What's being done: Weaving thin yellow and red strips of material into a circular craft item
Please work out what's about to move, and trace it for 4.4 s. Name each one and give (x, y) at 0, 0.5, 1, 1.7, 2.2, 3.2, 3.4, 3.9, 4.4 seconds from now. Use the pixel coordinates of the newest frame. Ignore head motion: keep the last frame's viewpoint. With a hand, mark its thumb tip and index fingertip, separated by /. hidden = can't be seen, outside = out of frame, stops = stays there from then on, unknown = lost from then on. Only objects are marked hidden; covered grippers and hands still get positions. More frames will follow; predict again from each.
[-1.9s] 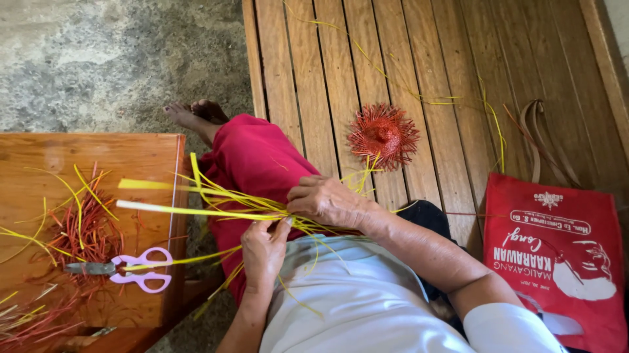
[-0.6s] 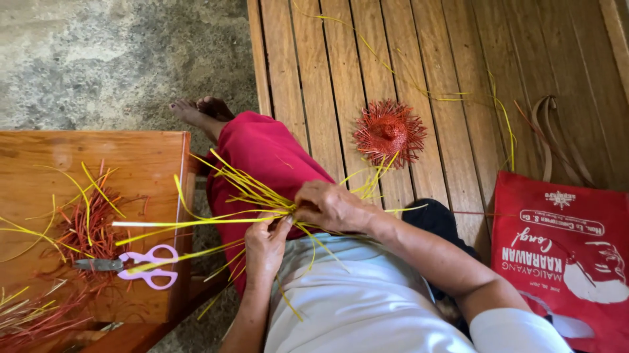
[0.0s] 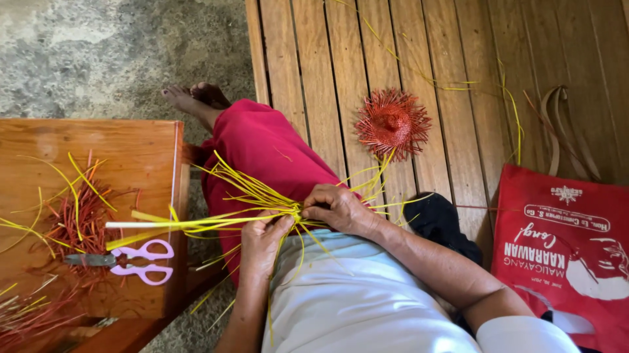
right hand: (304, 214)/(305, 212) (304, 218)/(304, 216) (306, 225)/(303, 226) (304, 213)/(297, 210) (305, 212)/(299, 209) (307, 216)/(297, 214) (308, 218)/(297, 212) (306, 219)/(296, 210) (293, 210)/(286, 206)

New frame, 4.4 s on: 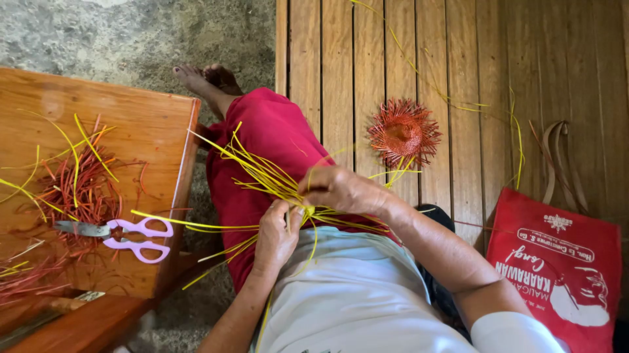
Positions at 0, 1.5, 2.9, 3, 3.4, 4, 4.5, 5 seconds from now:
right hand: (305, 201)/(298, 195) (306, 209)/(302, 210) (298, 202)/(295, 202) (301, 205)/(295, 204) (310, 216)/(305, 216) (319, 213)/(308, 211) (304, 206)/(298, 207) (309, 204)/(319, 202)

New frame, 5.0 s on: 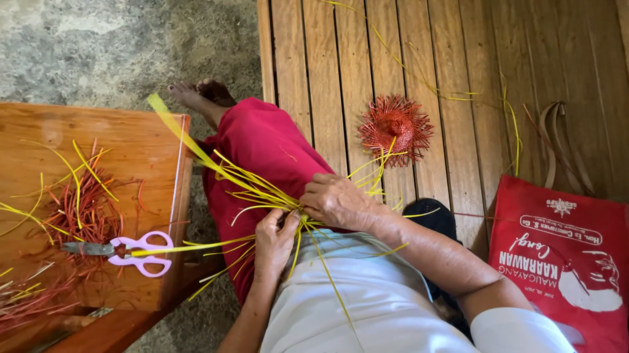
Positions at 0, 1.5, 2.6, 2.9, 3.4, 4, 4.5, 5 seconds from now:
bundle of partly woven yellow strips: (296, 209) (240, 206) (185, 224) (164, 219) (185, 221) (198, 221) (190, 216) (189, 214)
left hand: (294, 215)/(297, 213) (271, 239)/(276, 223) (123, 204)/(143, 203) (122, 192)/(146, 190) (120, 185)/(127, 176) (171, 254)/(155, 238) (192, 229)/(184, 221) (202, 229)/(200, 224)
right hand: (300, 210)/(311, 207) (270, 213)/(264, 202) (278, 252)/(270, 223) (205, 244)/(194, 210) (214, 238)/(212, 233) (219, 236)/(218, 229) (214, 234)/(212, 228) (200, 218)/(188, 210)

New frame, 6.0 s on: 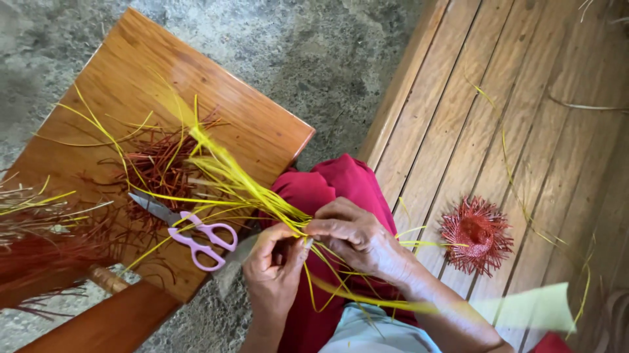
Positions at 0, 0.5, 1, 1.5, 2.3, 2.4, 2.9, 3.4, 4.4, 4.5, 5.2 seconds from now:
left hand: (306, 244)/(295, 236) (298, 231)/(303, 239) (303, 239)/(294, 231) (299, 235)/(299, 225) outside/(118, 320) (251, 320)/(244, 298) (297, 238)/(287, 225) (292, 238)/(289, 229) (292, 241)/(291, 232) (295, 241)/(293, 234) (291, 236)/(287, 223)
right hand: (329, 242)/(309, 229) (319, 237)/(312, 233) (319, 235)/(308, 226) (317, 233)/(308, 230) (321, 234)/(306, 228) (317, 236)/(303, 230) (322, 234)/(309, 215) (317, 240)/(300, 229) (311, 246)/(295, 227) (306, 239)/(297, 230) (309, 240)/(299, 234)

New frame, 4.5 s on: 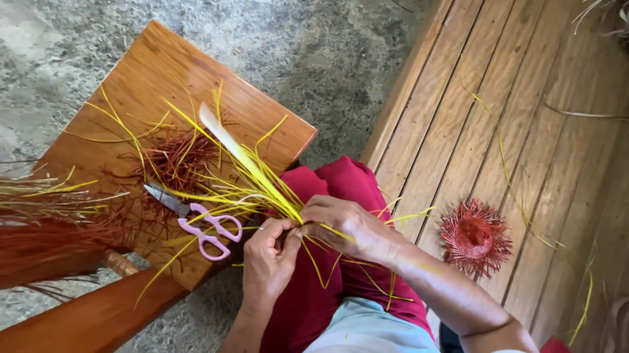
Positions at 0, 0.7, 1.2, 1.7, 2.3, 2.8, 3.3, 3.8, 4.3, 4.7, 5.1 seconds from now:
right hand: (309, 232)/(300, 222) (311, 233)/(303, 227) (316, 236)/(303, 228) (322, 247)/(310, 237) (301, 228)/(297, 219) (319, 252)/(309, 243) (309, 239)/(305, 226) (310, 236)/(298, 221) (309, 231)/(294, 220) (313, 241)/(311, 232) (315, 241)/(311, 229)

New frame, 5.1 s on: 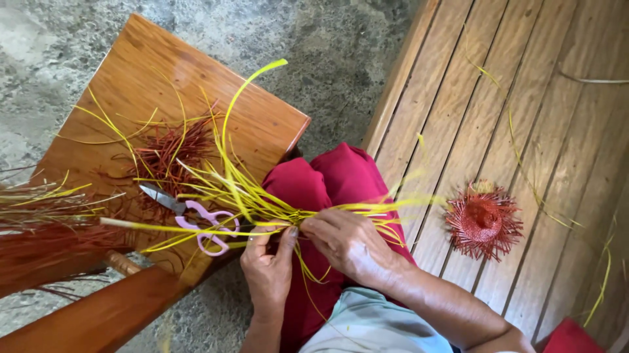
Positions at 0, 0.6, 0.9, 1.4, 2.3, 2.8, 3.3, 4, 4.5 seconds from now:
right hand: (311, 240)/(306, 229) (302, 226)/(294, 223) (302, 224)/(294, 220) (315, 226)/(291, 221) (310, 227)/(294, 210) (308, 237)/(285, 223) (294, 234)/(282, 219) (297, 231)/(289, 224) (297, 235)/(288, 227)

